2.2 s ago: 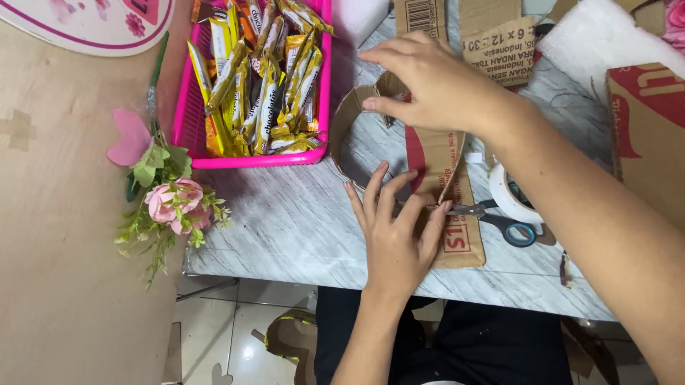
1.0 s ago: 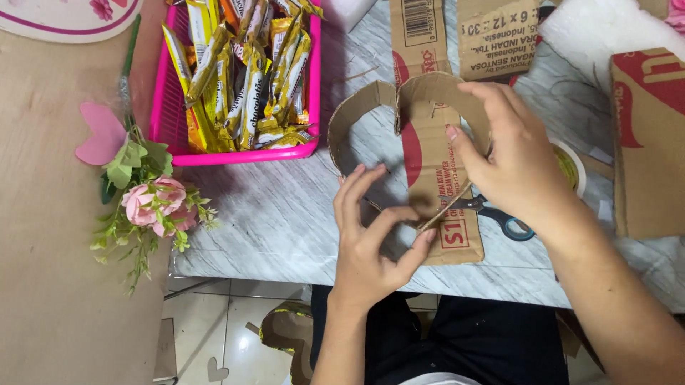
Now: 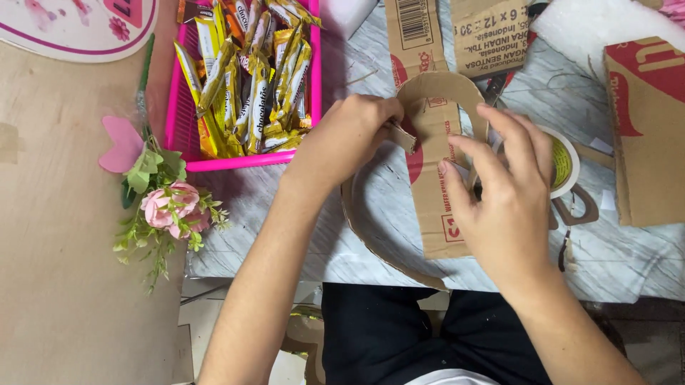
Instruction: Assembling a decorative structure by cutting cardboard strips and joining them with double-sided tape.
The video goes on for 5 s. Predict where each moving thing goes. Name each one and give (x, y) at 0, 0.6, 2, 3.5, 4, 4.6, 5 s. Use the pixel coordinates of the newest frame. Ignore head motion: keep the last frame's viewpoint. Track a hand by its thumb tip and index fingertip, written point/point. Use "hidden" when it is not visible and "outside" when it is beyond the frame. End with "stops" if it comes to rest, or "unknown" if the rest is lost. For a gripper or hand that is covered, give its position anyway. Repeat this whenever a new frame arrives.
heart-shaped cardboard strip frame: (412, 171) (432, 185) (330, 99) (406, 193) (400, 189) (405, 186) (428, 128)
left hand: (378, 135)/(393, 129) (346, 155)/(361, 110) (261, 119)/(278, 94) (390, 193)/(368, 145) (371, 132)/(387, 108) (347, 140)/(367, 109) (332, 124)/(328, 123)
right hand: (449, 156)/(453, 139) (415, 167)/(409, 155) (431, 139)/(435, 112) (424, 135)/(413, 111) (421, 143)/(402, 126) (458, 119)/(447, 109) (596, 135)/(572, 92)

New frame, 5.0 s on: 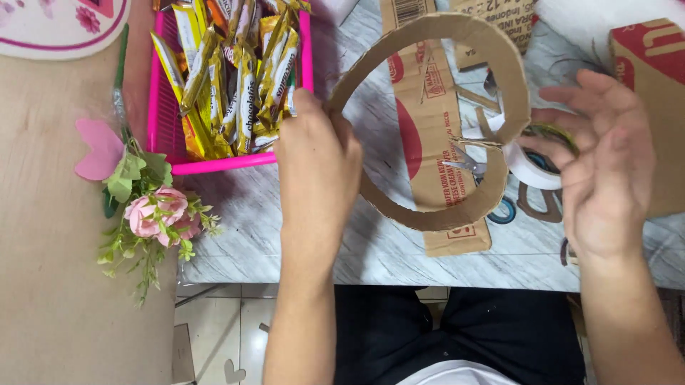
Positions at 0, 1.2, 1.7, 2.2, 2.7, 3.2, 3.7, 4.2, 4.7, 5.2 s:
heart-shaped cardboard strip frame: (430, 123) (394, 127) (395, 114) (390, 119) (393, 121) (395, 122) (397, 115) (398, 116) (400, 121) (395, 109)
left hand: (327, 121)/(323, 119) (356, 191)/(353, 209) (355, 187)/(353, 208) (352, 186)/(354, 199) (354, 184)/(355, 198) (353, 185)/(354, 195) (356, 184)/(356, 203) (356, 185)/(353, 207) (361, 184)/(359, 195) (355, 185)/(355, 197)
right hand: (617, 130)/(585, 82) (416, 129)/(475, 32) (413, 151)/(433, 103) (371, 124)/(383, 101) (368, 134)/(382, 113) (375, 132)/(388, 110) (399, 173)/(416, 119) (397, 159)/(413, 118) (409, 115)/(410, 95) (374, 211)/(402, 138)

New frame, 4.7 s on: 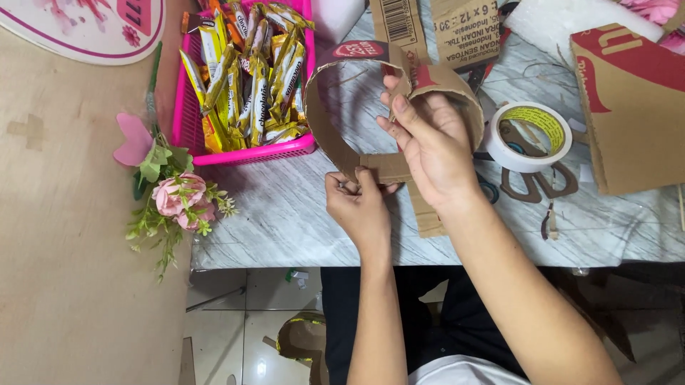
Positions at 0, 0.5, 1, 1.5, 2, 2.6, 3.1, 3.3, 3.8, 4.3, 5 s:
heart-shaped cardboard strip frame: (391, 109) (388, 105) (395, 112) (405, 108) (420, 106) (411, 124) (430, 171) (428, 177) (428, 182) (406, 168) (389, 147)
left hand: (359, 171)/(358, 180) (355, 173)/(355, 184) (358, 174)/(356, 182) (359, 174)/(358, 183) (362, 169)/(361, 179) (357, 85)/(345, 77) (427, 164)/(422, 165) (424, 164)/(420, 162) (398, 173)/(407, 149) (359, 106)/(365, 103) (348, 90)/(345, 84)
right hand: (396, 97)/(398, 85) (369, 181)/(392, 120) (426, 174)/(423, 163) (404, 191)/(396, 179) (398, 194)/(394, 178) (550, 152)/(547, 142) (453, 163)/(450, 108) (450, 166)/(443, 117) (445, 163)/(433, 125) (481, 130)/(461, 106) (516, 170)/(545, 110)

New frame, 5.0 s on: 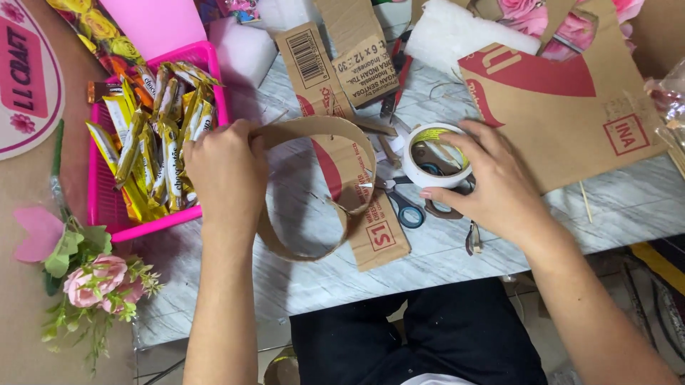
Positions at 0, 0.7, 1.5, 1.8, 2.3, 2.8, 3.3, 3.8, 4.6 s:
heart-shaped cardboard strip frame: (312, 187) (300, 197) stops
large folded cardboard sheet with red print: (562, 107) (585, 102) (533, 96) (502, 108) (475, 59) (537, 60) (506, 96) stops
wide roll of clear tape: hidden hidden hidden (633, 89) (608, 114) (591, 123) (443, 156) (383, 177) (396, 179)
left hand: (257, 142)/(253, 136) (503, 199)/(504, 175) (492, 159)/(489, 128) (460, 133)/(442, 109) (417, 82)/(395, 61) (493, 57)/(489, 27) (444, 182)/(418, 148) (380, 196)/(368, 192) (392, 197)/(379, 174)
right hand: (428, 195)/(442, 135) (569, 162)/(574, 127) (509, 152)/(499, 120) (461, 223)/(468, 152) (595, 122)/(617, 105) (627, 115)/(631, 122) (464, 156)/(463, 172) (408, 180)/(400, 187) (404, 194)/(406, 194)

